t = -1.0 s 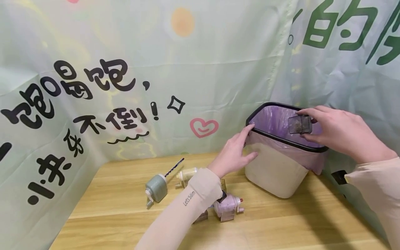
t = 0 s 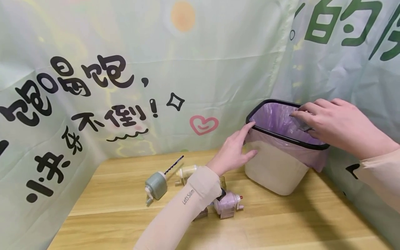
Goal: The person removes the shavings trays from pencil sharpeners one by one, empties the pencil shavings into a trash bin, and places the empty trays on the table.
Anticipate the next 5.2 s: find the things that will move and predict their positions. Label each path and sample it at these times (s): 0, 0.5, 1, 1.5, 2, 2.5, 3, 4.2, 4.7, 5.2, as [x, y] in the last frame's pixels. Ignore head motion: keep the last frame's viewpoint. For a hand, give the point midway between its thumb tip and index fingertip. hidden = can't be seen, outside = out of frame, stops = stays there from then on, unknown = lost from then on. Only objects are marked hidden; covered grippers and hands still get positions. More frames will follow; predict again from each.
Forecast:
translucent gray shavings tray: [302, 122] [300, 123] [303, 124] [303, 124] [300, 122] [292, 122] [268, 129] [229, 155] [210, 169] [201, 177]
left hand: [260, 137] [260, 137] [259, 137] [253, 138] [241, 139] [230, 138] [217, 139] [185, 147] [171, 154] [166, 162]
right hand: [308, 120] [306, 122] [310, 123] [313, 124] [310, 123] [303, 125] [280, 133] [237, 156] [216, 170] [206, 178]

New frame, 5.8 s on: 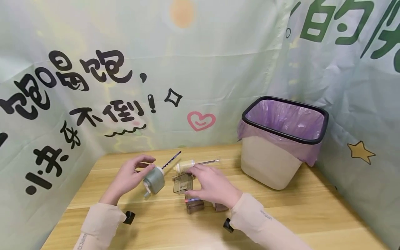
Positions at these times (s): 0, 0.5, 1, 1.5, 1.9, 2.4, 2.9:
translucent gray shavings tray: [182, 183] [172, 191] [164, 200] [162, 203] stops
left hand: [159, 164] [154, 168] [148, 171] stops
right hand: [190, 183] [176, 190] [167, 200] [166, 204] [167, 207] stops

